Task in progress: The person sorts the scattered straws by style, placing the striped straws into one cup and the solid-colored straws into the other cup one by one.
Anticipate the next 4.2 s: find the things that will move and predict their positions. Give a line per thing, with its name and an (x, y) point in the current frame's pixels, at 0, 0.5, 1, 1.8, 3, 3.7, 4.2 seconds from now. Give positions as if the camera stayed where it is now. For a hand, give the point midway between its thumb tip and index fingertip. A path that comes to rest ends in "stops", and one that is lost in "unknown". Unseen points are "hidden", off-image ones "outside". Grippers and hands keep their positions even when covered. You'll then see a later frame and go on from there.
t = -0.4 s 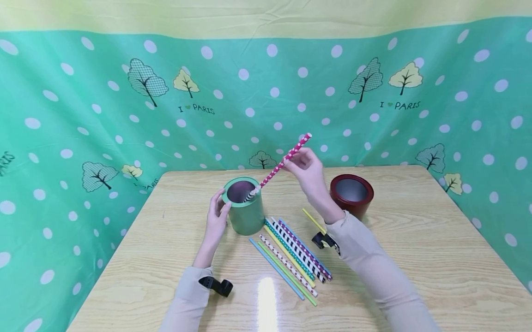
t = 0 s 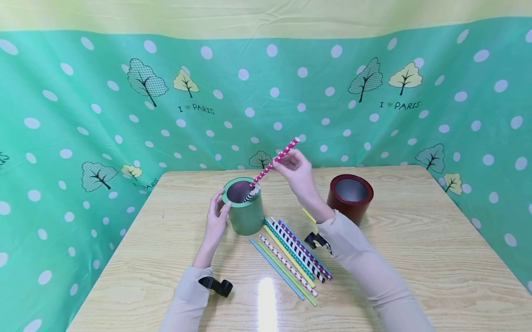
pink polka-dot straw: (274, 163) (265, 170) (259, 178) (252, 192) stops
right hand: (274, 160) (265, 166) (260, 170) (271, 185) (278, 216) (280, 230) (283, 233)

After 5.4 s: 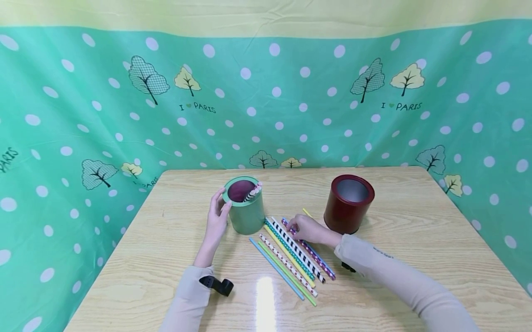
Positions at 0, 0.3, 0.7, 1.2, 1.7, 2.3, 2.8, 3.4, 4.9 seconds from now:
purple polka-dot straw: (308, 248) (308, 247) (308, 245) (307, 245) (304, 240) (300, 232) (296, 225) (291, 217) (268, 181)
plain blue straw: (309, 245) (311, 245) (321, 231) stops
right hand: (286, 236) (285, 235) (285, 234) (285, 233) (286, 224) (284, 212) (283, 203) (284, 195) (274, 175)

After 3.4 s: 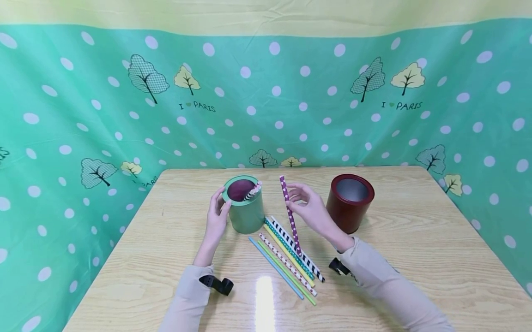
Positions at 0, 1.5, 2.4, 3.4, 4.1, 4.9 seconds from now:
purple polka-dot straw: (291, 217) (268, 180) (255, 185) (239, 183) stops
right hand: (284, 194) (274, 174) (258, 179) (270, 195) (275, 212) (279, 230)

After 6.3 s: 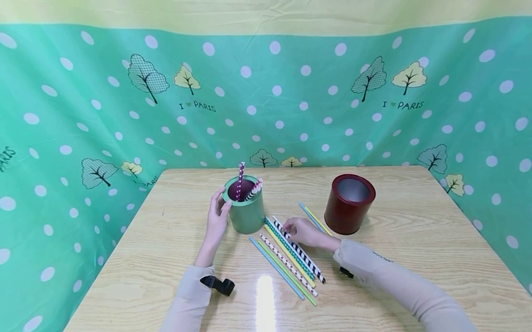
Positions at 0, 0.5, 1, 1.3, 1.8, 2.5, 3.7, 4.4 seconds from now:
black-and-white striped straw: (298, 249) (303, 248) (303, 250) (303, 247) (299, 242) (295, 233) (287, 208) (284, 188)
plain white straw: (301, 247) (315, 230) stops
right hand: (282, 238) (283, 239) (282, 240) (283, 236) (282, 226) (284, 211) (292, 196) (291, 181)

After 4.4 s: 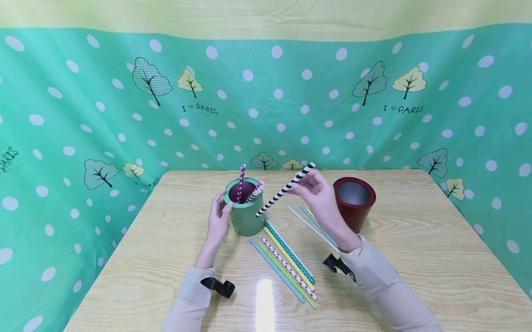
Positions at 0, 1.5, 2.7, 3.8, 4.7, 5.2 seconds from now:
black-and-white striped straw: (285, 190) (269, 177) (240, 185) stops
right hand: (292, 183) (275, 169) (273, 212) (277, 239) (277, 244) (278, 248)

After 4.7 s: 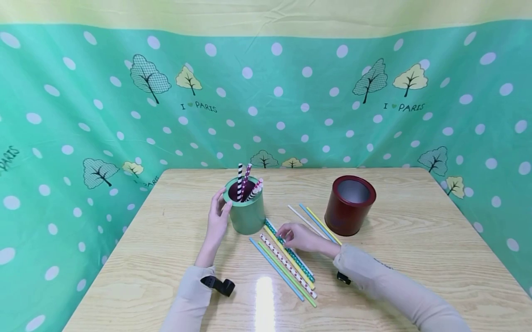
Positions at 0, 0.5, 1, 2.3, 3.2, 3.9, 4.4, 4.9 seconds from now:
teal polka-dot straw: (289, 250) (288, 251) (289, 251) (289, 250) (287, 242) (284, 235) (283, 224) (281, 208)
right hand: (277, 243) (278, 246) (277, 248) (276, 246) (278, 234) (279, 224) (279, 215) (278, 205)

